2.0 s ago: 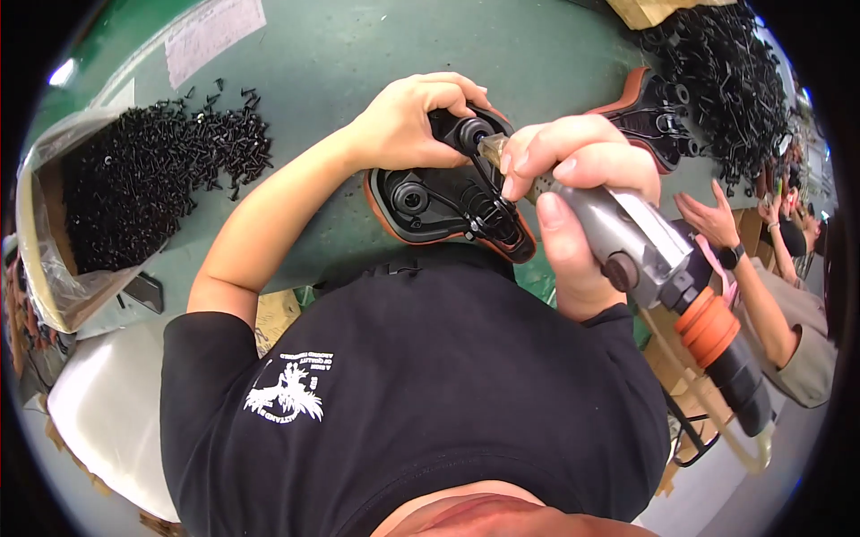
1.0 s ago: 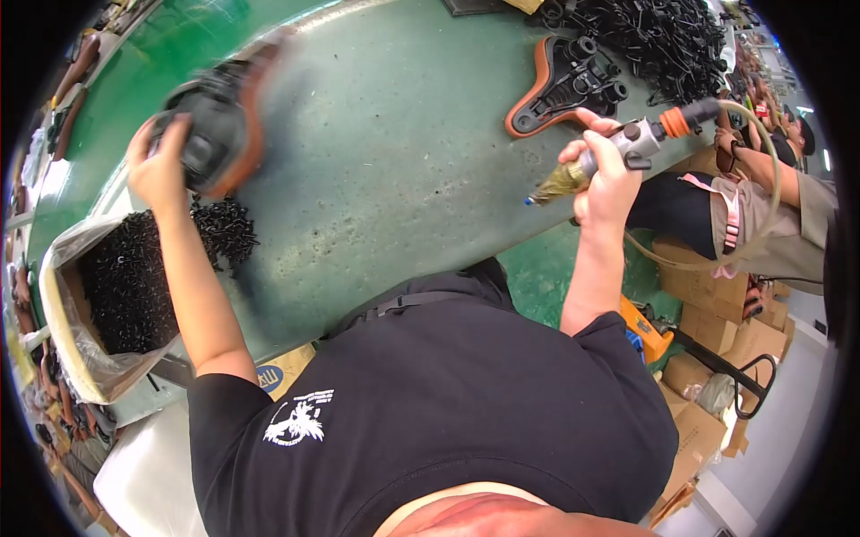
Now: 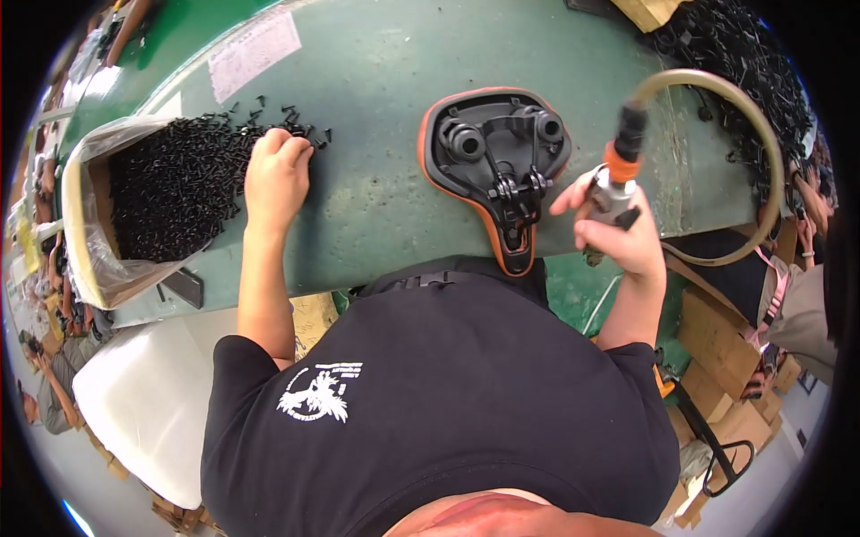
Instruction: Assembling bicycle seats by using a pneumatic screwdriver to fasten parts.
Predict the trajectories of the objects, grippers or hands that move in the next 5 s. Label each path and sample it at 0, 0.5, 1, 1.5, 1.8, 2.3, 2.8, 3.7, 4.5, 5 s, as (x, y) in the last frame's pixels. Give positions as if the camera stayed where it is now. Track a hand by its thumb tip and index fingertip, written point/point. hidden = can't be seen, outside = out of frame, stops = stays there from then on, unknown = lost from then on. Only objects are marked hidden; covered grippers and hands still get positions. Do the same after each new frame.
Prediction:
pneumatic screwdriver: (611, 199) (690, 273) (673, 308) (683, 318) (694, 326) (682, 320) (685, 280) (606, 289) (563, 212) (688, 300)
black and brown bicycle seat: (494, 161) (494, 161) (494, 161) (494, 161) (494, 161) (494, 161) (498, 158) (525, 167) (522, 177) (519, 174)
left hand: (305, 149)/(302, 145) (308, 122)/(309, 113) (425, 203)/(433, 185) (476, 237)/(480, 217) (475, 237)/(477, 216) (480, 209)/(473, 161) (473, 149)/(458, 120) (485, 164)/(475, 120) (500, 168)/(484, 133) (377, 145)/(370, 132)
right hand: (579, 226)/(575, 204) (659, 293)/(688, 244) (663, 360)/(701, 313) (654, 356)/(692, 303) (660, 364)/(702, 308) (653, 355)/(686, 312) (653, 273)/(690, 238) (558, 252)/(607, 211) (494, 175)/(496, 132) (671, 293)/(717, 246)

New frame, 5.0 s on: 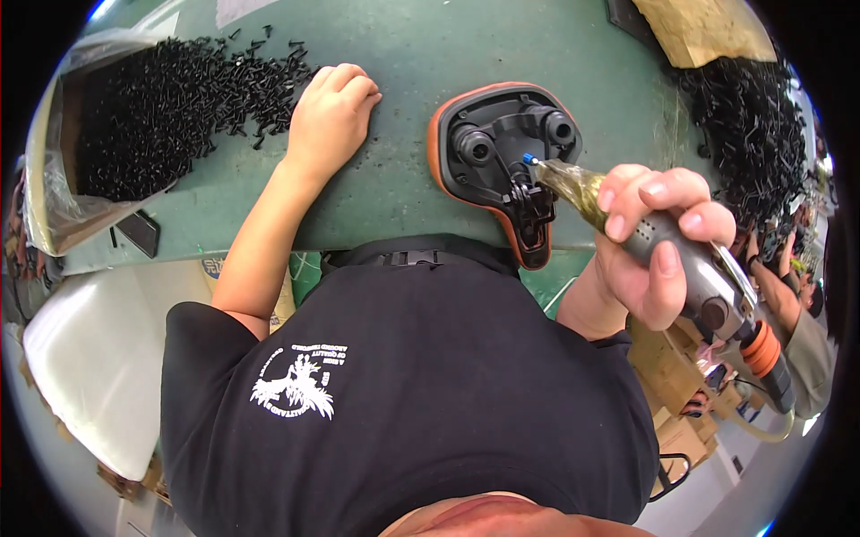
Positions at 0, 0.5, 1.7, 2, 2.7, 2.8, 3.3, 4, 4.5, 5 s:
pneumatic screwdriver: (679, 262) (712, 333) (632, 250) (641, 200) (676, 193) (665, 182) (586, 175) (670, 256) (642, 237) (613, 170)
black and brown bicycle seat: (508, 154) (508, 154) (491, 181) (494, 184) outside hidden hidden hidden hidden hidden
black and brown bicycle seat: hidden hidden (678, 172) (678, 172) (678, 172) (678, 172) (545, 103) (488, 122) (472, 123) (472, 127)
left hand: (373, 99)/(370, 86) (525, 193)/(546, 186) (507, 161)/(511, 135) (511, 159)/(512, 131) outside (260, 1)/outside (320, 91)/(315, 88) (434, 168)/(460, 157) (454, 136)/(419, 50) (452, 115)/(445, 85)
right hand: (663, 257)/(705, 220) (689, 356)/(726, 332) (566, 197)/(603, 184) (571, 156)/(596, 148) (664, 168)/(669, 171) (664, 161)/(669, 165) (557, 195)/(556, 172) (651, 280)/(688, 239) (619, 254)/(656, 211) (540, 153)/(568, 101)

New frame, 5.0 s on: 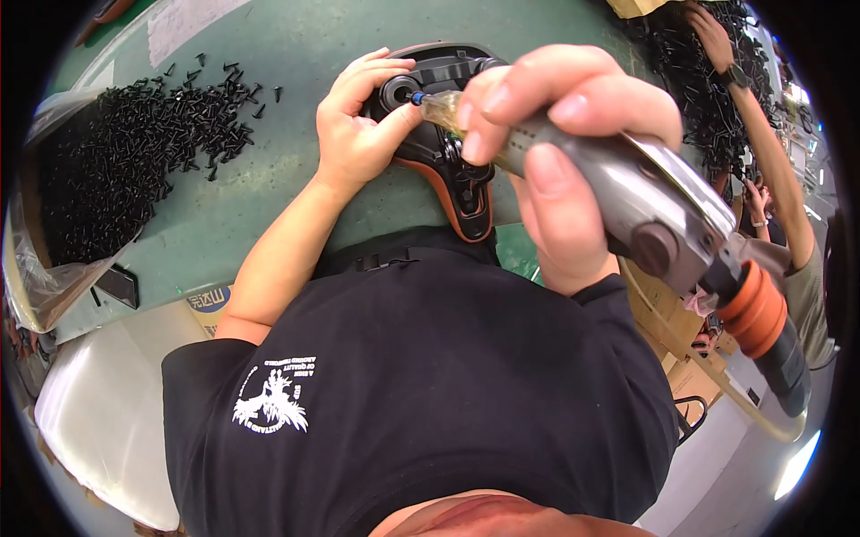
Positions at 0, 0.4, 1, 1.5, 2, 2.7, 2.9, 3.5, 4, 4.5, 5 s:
pneumatic screwdriver: (632, 195) (538, 156) (565, 201) (693, 262) (714, 301) (692, 214) (659, 191) (616, 155) (655, 144) (583, 127) (639, 189)
black and brown bicycle seat: (443, 118) (445, 117) (454, 124) (443, 127) (443, 127) (452, 150) (457, 160) (469, 166) hidden hidden hidden
black and brown bicycle seat: hidden hidden hidden hidden hidden hidden (649, 127) (649, 127) (649, 127) (546, 62) (482, 108)
left hand: (419, 109)/(407, 76) (432, 109)/(416, 73) (431, 148)/(412, 101) (349, 85)/(369, 74) (476, 178)/(499, 170) (453, 113)/(483, 82) (461, 125)/(471, 95) (457, 129)/(478, 93) (182, 1)/outside (259, 110)/(251, 105) (265, 95)/(260, 92)
right hand: (537, 171)/(575, 109) (425, 136)/(443, 90) (496, 205)/(493, 135) (691, 304)/(736, 265) (686, 334)/(724, 305) (631, 175)/(671, 145) (573, 149)/(611, 123) (534, 122)/(557, 85) (639, 116)/(647, 119) (551, 140)/(555, 122) (597, 201)/(601, 167)

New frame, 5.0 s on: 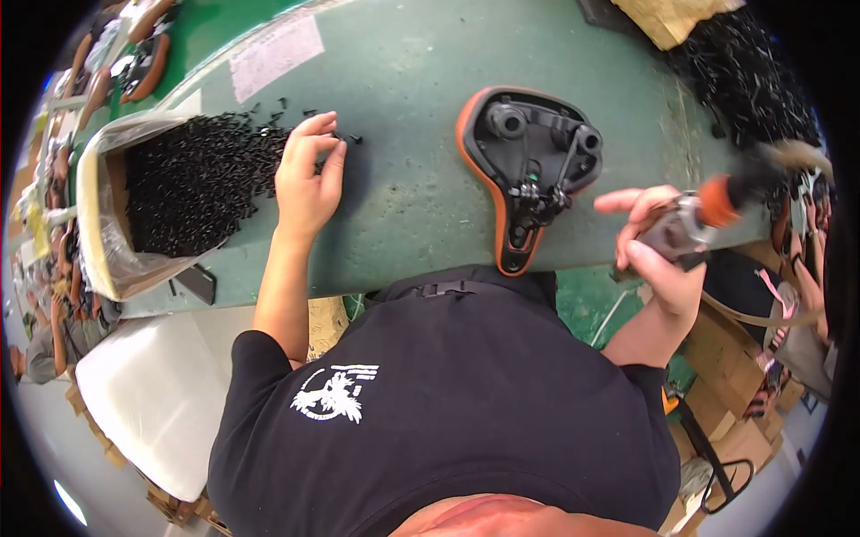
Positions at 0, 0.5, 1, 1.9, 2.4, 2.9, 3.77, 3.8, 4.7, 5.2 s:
pneumatic screwdriver: (672, 231) (711, 307) (715, 308) (698, 277) (677, 241) (592, 208) (674, 269) (673, 268) (715, 347) (719, 340)
left hand: (338, 142)/(333, 139) (499, 197)/(519, 188) (509, 192)/(528, 185) (504, 152)/(487, 100) (505, 135)/(495, 113) (516, 140)/(504, 114) (345, 142)/(335, 132) (337, 141)/(329, 131) (514, 215)/(531, 209) (529, 223)/(544, 207)
right hand: (630, 246)/(636, 211) (676, 314)/(719, 274) (676, 309)/(720, 277) (645, 251)/(690, 230) (603, 203)/(644, 174) (520, 170)/(524, 147) (648, 256)/(686, 220) (641, 254)/(679, 218) (682, 372)/(726, 350) (676, 349)/(721, 333)

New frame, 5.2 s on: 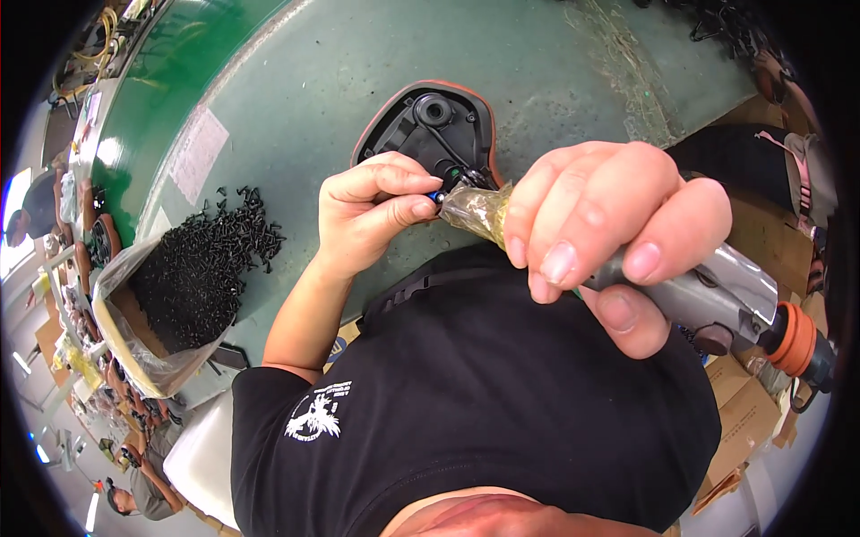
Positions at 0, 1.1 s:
pneumatic screwdriver: (665, 279) (549, 138)
black and brown bicycle seat: (430, 145) (440, 184)
left hand: (427, 209)/(431, 186) (440, 153)/(435, 117)
right hand: (599, 308)/(652, 273) (465, 141)/(457, 96)

